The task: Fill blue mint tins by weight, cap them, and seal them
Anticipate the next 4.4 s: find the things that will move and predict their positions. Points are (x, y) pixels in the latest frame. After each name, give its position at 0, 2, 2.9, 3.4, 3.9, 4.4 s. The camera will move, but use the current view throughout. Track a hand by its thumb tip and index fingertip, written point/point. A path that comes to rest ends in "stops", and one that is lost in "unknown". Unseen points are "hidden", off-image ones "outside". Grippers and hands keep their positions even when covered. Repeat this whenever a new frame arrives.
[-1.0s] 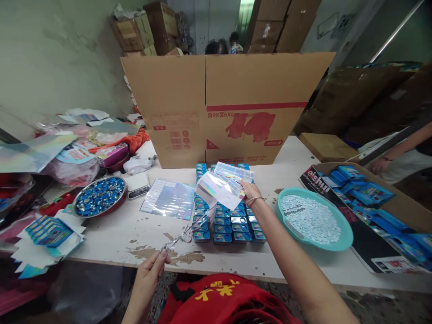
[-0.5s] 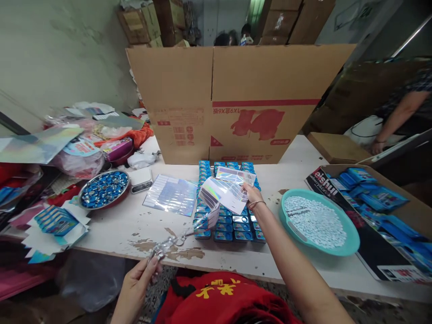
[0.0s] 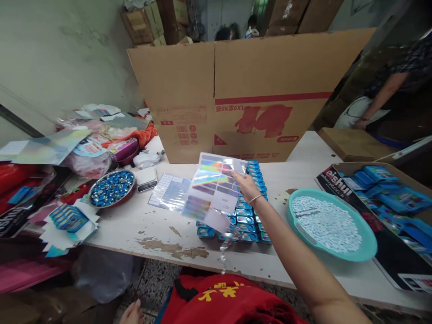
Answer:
holographic sticker sheet with white backing: (215, 191) hidden (164, 194) stops
holographic seal sticker: hidden hidden hidden (256, 169) (258, 153) (256, 156)

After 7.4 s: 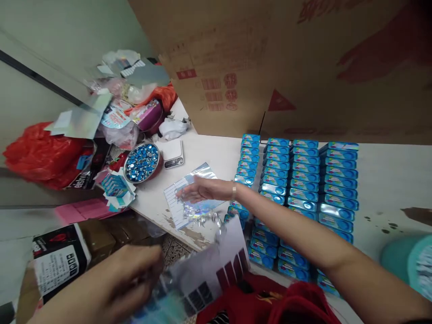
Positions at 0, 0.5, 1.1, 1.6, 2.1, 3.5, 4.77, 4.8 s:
holographic sticker sheet with white backing: (203, 274) (320, 257) (328, 246) (317, 240) (320, 246) (310, 222) stops
silvery holographic sheet with a row of white strips: (192, 195) (185, 183) stops
holographic seal sticker: hidden hidden hidden hidden hidden (381, 153) (346, 141) (348, 139)
left hand: (145, 281)/(144, 287) (278, 214)/(277, 198) (306, 206)/(317, 194) (306, 206)/(319, 195) (315, 208)/(322, 207) (365, 148)/(352, 151) (337, 137)/(333, 130) (337, 137)/(333, 131)
right hand: (190, 177)/(177, 195) (361, 226)/(343, 220) (367, 227)/(335, 195) (326, 207)/(324, 215) (329, 204)/(335, 214) (405, 155)/(393, 162) (357, 149)/(358, 147) (359, 150)/(360, 148)

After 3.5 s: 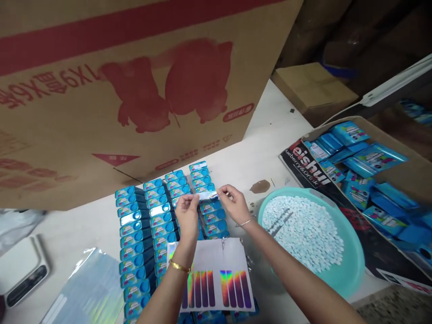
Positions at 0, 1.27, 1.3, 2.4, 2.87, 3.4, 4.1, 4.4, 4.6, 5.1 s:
holographic seal sticker: (208, 194) (203, 175) stops
holographic seal sticker: hidden hidden hidden hidden (183, 273) (190, 228) (208, 181) (206, 179) (207, 180) (205, 182)
left hand: (198, 194)/(195, 198) (196, 175)/(189, 171) (195, 176)/(189, 173) (188, 252)/(195, 246) (183, 281)/(181, 284) (184, 227)/(179, 231) (202, 180)/(200, 184) (199, 180)/(199, 183) (201, 181)/(200, 183) (200, 182)/(195, 177)
right hand: (219, 191)/(219, 196) (215, 175)/(214, 173) (216, 175)/(215, 174) (196, 240)/(200, 246) (195, 243)/(197, 246) (202, 225)/(203, 233) (215, 177)/(215, 183) (214, 175)/(214, 179) (214, 176)/(214, 180) (220, 190)/(210, 185)

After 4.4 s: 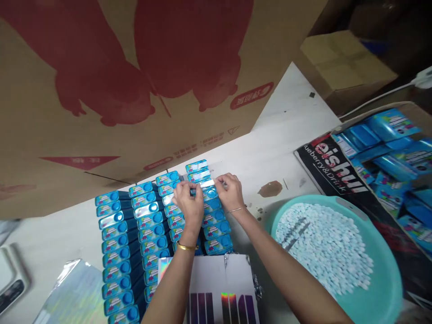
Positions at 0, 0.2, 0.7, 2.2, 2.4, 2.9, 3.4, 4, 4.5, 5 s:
holographic sticker sheet with white backing: (209, 292) (209, 292) (209, 292) (210, 314) (209, 311) (210, 306) (207, 302) stops
holographic seal sticker: hidden hidden hidden outside outside outside (176, 293) (214, 210) (213, 194) (211, 194)
left hand: (198, 186)/(197, 189) (200, 186)/(199, 189) (199, 187)/(192, 181) outside outside outside (157, 315)/(155, 316) (208, 212)/(202, 215) (205, 196)/(204, 200) (203, 196)/(193, 189)
right hand: (216, 179)/(216, 184) (215, 180)/(215, 184) (222, 195)/(211, 188) (180, 275)/(182, 276) (182, 274)/(182, 273) (180, 279)/(178, 271) (192, 290)/(195, 275) (241, 192)/(230, 199) (225, 191)/(226, 197) (222, 193)/(219, 189)

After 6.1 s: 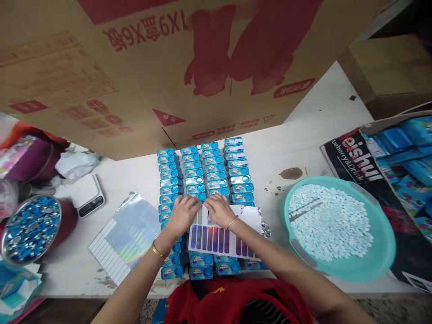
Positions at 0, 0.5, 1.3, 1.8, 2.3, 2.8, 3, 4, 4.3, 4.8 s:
holographic seal sticker: hidden (194, 224) (243, 167) (240, 169) stops
holographic seal sticker: hidden hidden hidden hidden hidden hidden hidden (231, 189) (245, 176) (244, 176)
left hand: (198, 209)/(203, 205) (192, 227)/(192, 229) (237, 166)/(236, 168) (236, 167)/(232, 162) (213, 183)/(215, 182) (194, 209)/(196, 206) (192, 212)/(197, 207) (224, 187)/(219, 191) (239, 174)/(238, 177) (238, 175)/(235, 171)
right hand: (206, 203)/(206, 210) (205, 202)/(204, 204) (254, 165)/(254, 171) (253, 169)/(250, 166) (251, 179)/(246, 172) (200, 207)/(200, 212) (199, 206)/(200, 213) (242, 186)/(241, 194) (258, 173)/(257, 180) (256, 176)/(252, 175)

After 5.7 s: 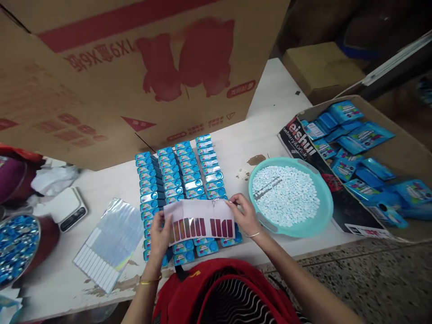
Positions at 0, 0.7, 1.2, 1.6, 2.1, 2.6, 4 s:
holographic sticker sheet with white backing: (200, 221) (227, 251) (231, 255) (194, 270) (168, 316) (180, 304) outside
left hand: (172, 215)/(169, 214) (174, 238)/(171, 227) (179, 268)/(179, 250) outside/(144, 314) outside outside outside
right hand: (229, 203)/(231, 206) (237, 229)/(243, 217) (285, 242)/(288, 227) (245, 256)/(249, 218) outside/(124, 308) outside outside/(174, 317)

